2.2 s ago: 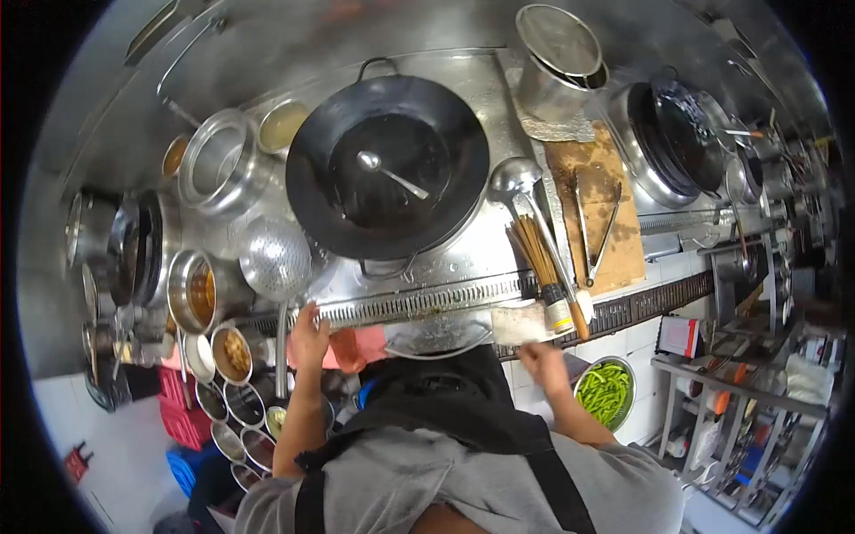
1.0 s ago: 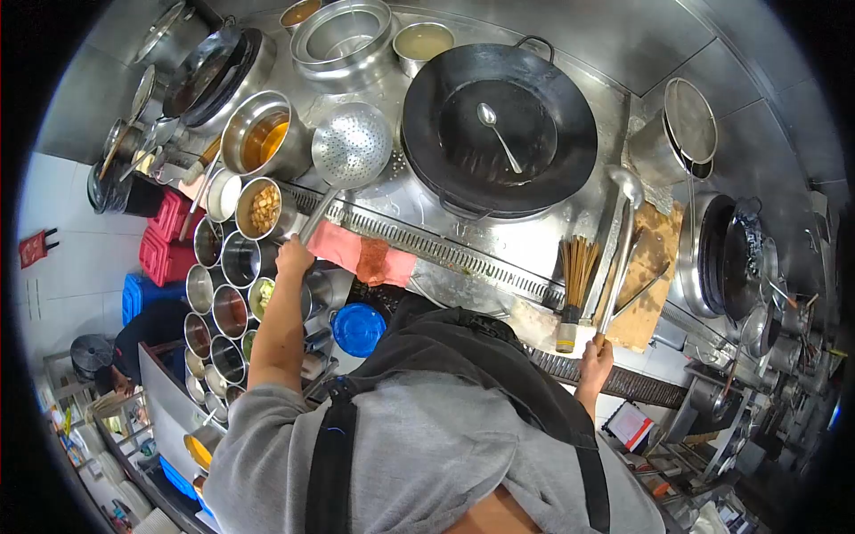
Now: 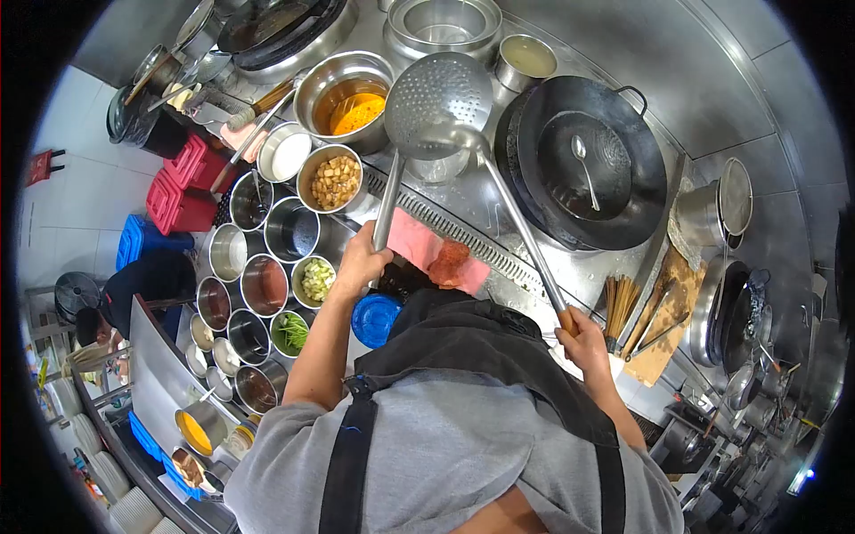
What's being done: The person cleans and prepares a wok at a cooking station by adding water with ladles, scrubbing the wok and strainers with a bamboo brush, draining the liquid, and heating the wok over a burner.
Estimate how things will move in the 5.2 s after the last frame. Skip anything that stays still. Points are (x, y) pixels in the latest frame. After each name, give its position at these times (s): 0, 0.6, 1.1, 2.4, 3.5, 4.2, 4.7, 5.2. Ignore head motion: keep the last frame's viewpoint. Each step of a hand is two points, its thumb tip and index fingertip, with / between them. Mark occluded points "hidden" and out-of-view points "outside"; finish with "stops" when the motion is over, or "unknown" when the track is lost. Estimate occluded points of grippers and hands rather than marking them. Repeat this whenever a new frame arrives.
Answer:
perforated steel skimmer: (422, 133) (421, 139) (418, 133) (429, 172) (437, 168) stops
long steel ladle with wooden grip: (514, 216) (523, 225) (529, 268) (542, 256) (628, 230) (605, 218) (620, 200) (637, 252)
left hand: (386, 253)/(382, 234) (391, 255)/(387, 240) (392, 246)/(386, 233) (402, 258)/(400, 252) (459, 246)/(462, 224) (579, 255)/(576, 249) (578, 253)/(575, 246) (597, 222)/(594, 216)
right hand: (559, 332)/(564, 314) (561, 339)/(567, 318) (578, 367)/(582, 346) (583, 374)/(589, 356) (618, 318)/(627, 299) (612, 313)/(622, 289) (653, 291)/(658, 265) (656, 344)/(667, 318)

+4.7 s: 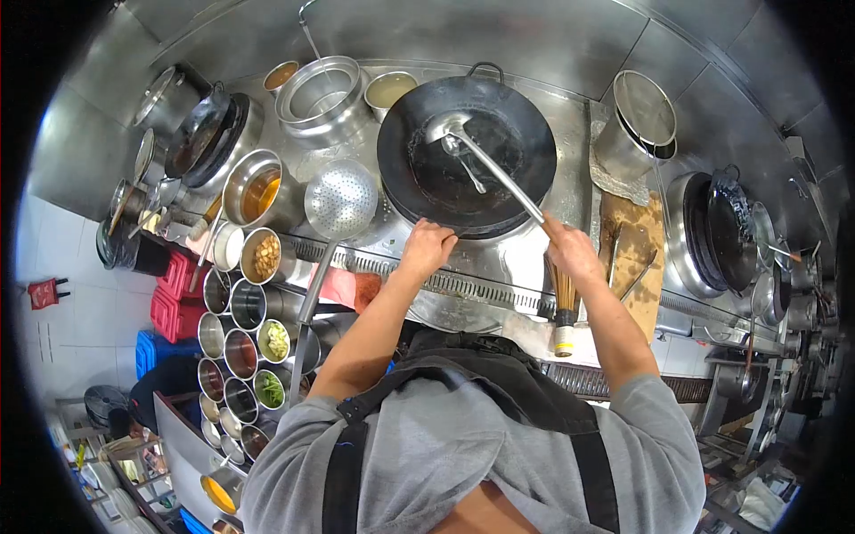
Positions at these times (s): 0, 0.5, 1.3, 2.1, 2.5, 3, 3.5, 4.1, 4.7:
long steel ladle with wooden grip: (500, 174) (542, 213) (589, 219) (573, 283) (575, 293) stops
small steel spoon: (466, 167) (466, 167) (409, 171) (342, 215) stops
mesh strainer with metal handle: (648, 121) (648, 121) (648, 121) (648, 121) (648, 121) (602, 116) (475, 181) (447, 165) (447, 165)
left hand: (454, 239)/(451, 235) (464, 203)/(462, 200) (397, 190)/(388, 186) (333, 232)/(326, 227) (345, 241)/(337, 232) (364, 312)/(359, 303) (421, 270)/(430, 266) (409, 243)/(396, 221) (625, 356)/(632, 340)
right hand: (556, 241)/(548, 213) (588, 294)/(589, 262) (595, 324)/(607, 299) (589, 346)/(595, 335) (678, 217)/(693, 213) (615, 220)/(615, 210) (469, 266)/(468, 255) (555, 446)/(548, 456) (643, 412)/(638, 418)

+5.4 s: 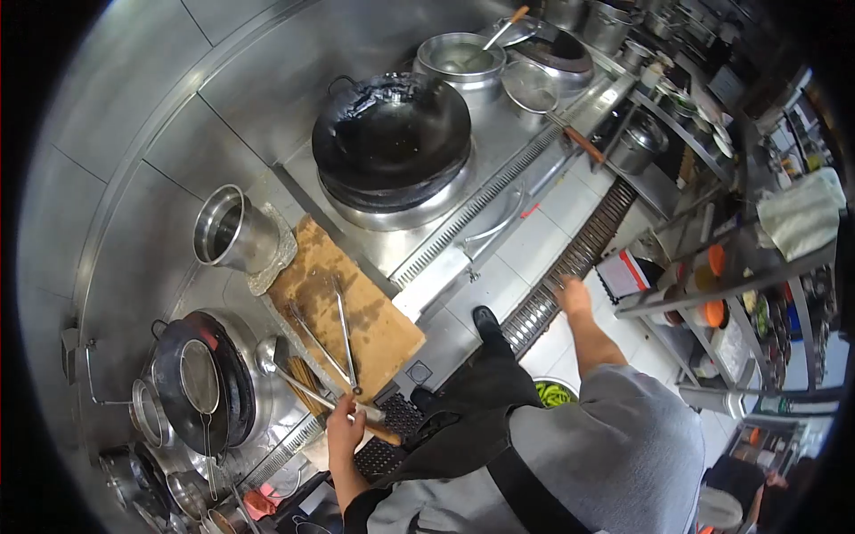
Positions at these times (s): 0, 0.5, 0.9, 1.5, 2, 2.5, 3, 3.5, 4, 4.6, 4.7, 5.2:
small steel spoon: (220, 468) (220, 468) (220, 468) (220, 468) (220, 468) (220, 468) (220, 468) (220, 468) (220, 468) (217, 471) (220, 467) (253, 528)
mesh strainer with wooden handle: (545, 107) (543, 105) (547, 104) (535, 56) (244, 276) (196, 368) (201, 404) stops
left hand: (361, 414)/(351, 396) (420, 376)/(407, 367) (421, 363)/(409, 354) (407, 458)/(396, 450) outside/(339, 530) outside outside outside outside (226, 490)/(229, 488) (224, 483)/(227, 481) outside
right hand: (556, 290)/(561, 279) (589, 156)/(602, 147) (574, 156)/(579, 152) (538, 149)/(544, 155) (296, 411)/(299, 396) (229, 434)/(227, 424) (223, 457)/(231, 454) (273, 501)/(277, 494) (285, 488)/(288, 480) (334, 477)/(340, 470) (329, 487)/(335, 480) (311, 497)/(315, 492)

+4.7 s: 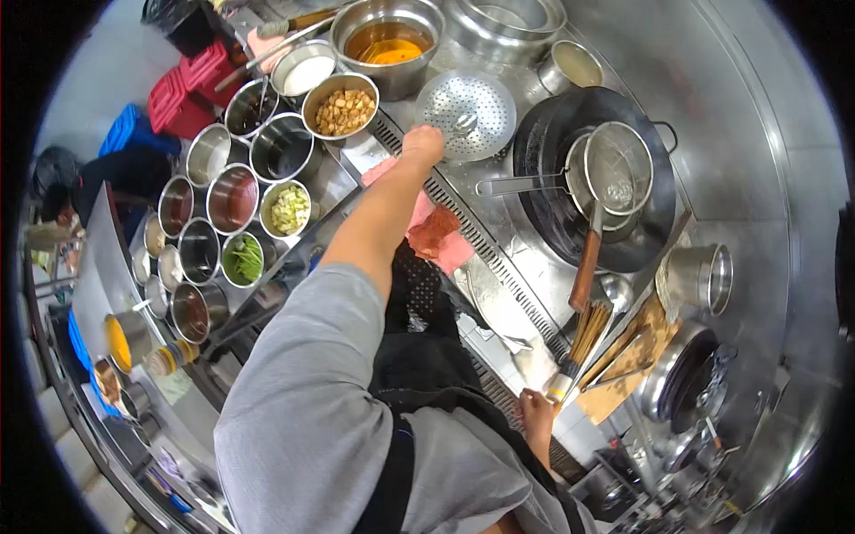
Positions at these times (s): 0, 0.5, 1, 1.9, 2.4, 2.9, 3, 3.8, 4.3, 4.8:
small steel spoon: (454, 128) (394, 224) (286, 379) (250, 396) (229, 382) (232, 382) (232, 382) hidden hidden hidden
left hand: (436, 138)/(433, 139) (387, 260)/(384, 253) (294, 390)/(297, 391) (261, 401)/(265, 402) (239, 385)/(242, 389) (272, 390)/(268, 394) (297, 396)/(294, 397) (285, 380)/(287, 381) (361, 348)/(363, 354) (395, 215)/(383, 196)
right hand: (523, 394)/(523, 393) (500, 366)/(497, 361) (451, 379)/(453, 374) (414, 366)/(418, 365) (422, 361)/(426, 360) (419, 363)/(423, 362) (422, 364)/(426, 363) (462, 373)/(465, 368) (525, 349)/(526, 343) (582, 372)/(587, 369)

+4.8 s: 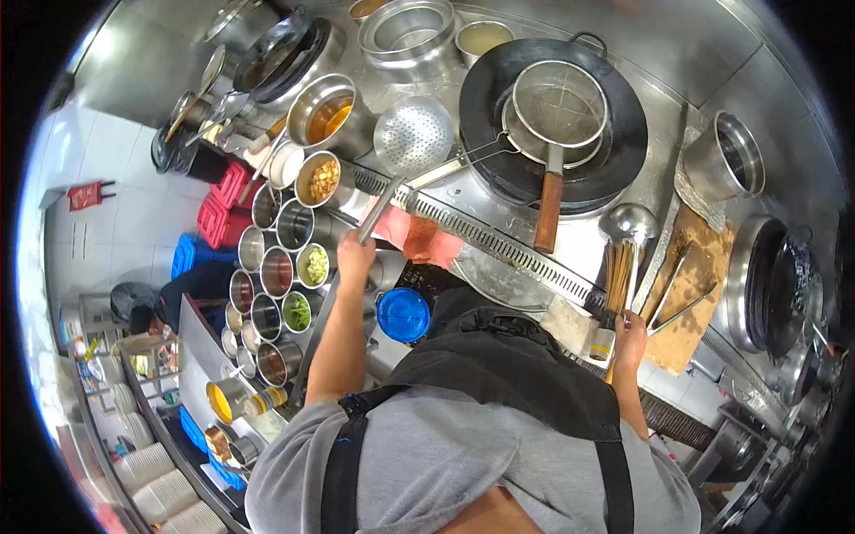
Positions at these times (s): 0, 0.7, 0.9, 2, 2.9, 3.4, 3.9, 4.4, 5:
perforated steel skimmer: (403, 163) (394, 101) (479, 67) (508, 63) (406, 165) (410, 156) stops
mesh strainer with wooden handle: (557, 135) (557, 135) (557, 135) (557, 135) (557, 135) (564, 140) (555, 163) (541, 155) (530, 152)
bamboo wok brush: (615, 296) (608, 305) (620, 290) (606, 98) (597, 130) (582, 140) (572, 136) (611, 109) (623, 110)
left hand: (371, 238)/(361, 229) (364, 207)/(361, 196) (404, 152)/(403, 137) (442, 131)/(440, 115) (361, 222)/(356, 208) (542, 211)/(550, 215) (499, 206)/(506, 212) (494, 208)/(499, 211) (482, 206)/(482, 210)
right hand: (617, 319)/(625, 314) (594, 345)/(614, 327) (599, 333)/(622, 314) (618, 131)/(628, 112) (622, 152)/(628, 132) (611, 162)/(617, 144) (592, 166)/(596, 147) (642, 148)/(648, 126) (650, 150)/(653, 129)

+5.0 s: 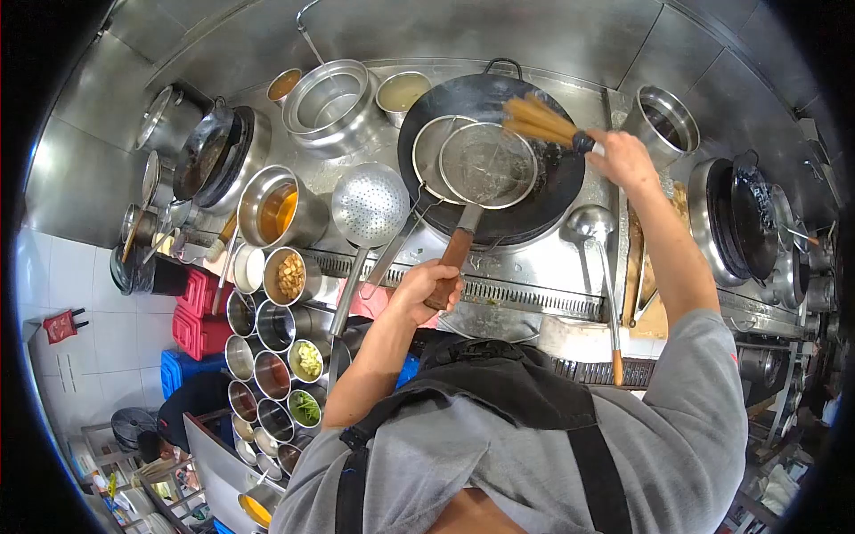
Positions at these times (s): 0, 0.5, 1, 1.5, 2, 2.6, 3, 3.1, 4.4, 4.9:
mesh strainer with wooden handle: (478, 196) (479, 186) (500, 189) (504, 197) (431, 158) (324, 157) (331, 152) (325, 145) (757, 234) (750, 234)
bamboo wok brush: (554, 129) (534, 179) (503, 177) (559, 124) (568, 179) (563, 196) (581, 218) (597, 232) (671, 353) (662, 341)
left hand: (454, 268)/(455, 270) (452, 255)/(455, 258) (468, 256)/(472, 258) (469, 267)/(473, 268) (400, 272)/(396, 248) (301, 231)/(294, 205) (308, 236)/(306, 201) (307, 234)/(299, 204) (756, 257)/(752, 256) (733, 255)/(731, 240)
right hand: (591, 161)/(588, 139) (572, 196)/(567, 178) (539, 204)/(538, 182) (592, 157)/(592, 140) (602, 210)/(603, 187) (600, 238)/(610, 216) (612, 269)/(625, 251) (621, 284)/(633, 268) (675, 381)/(673, 369) (670, 377)/(668, 365)

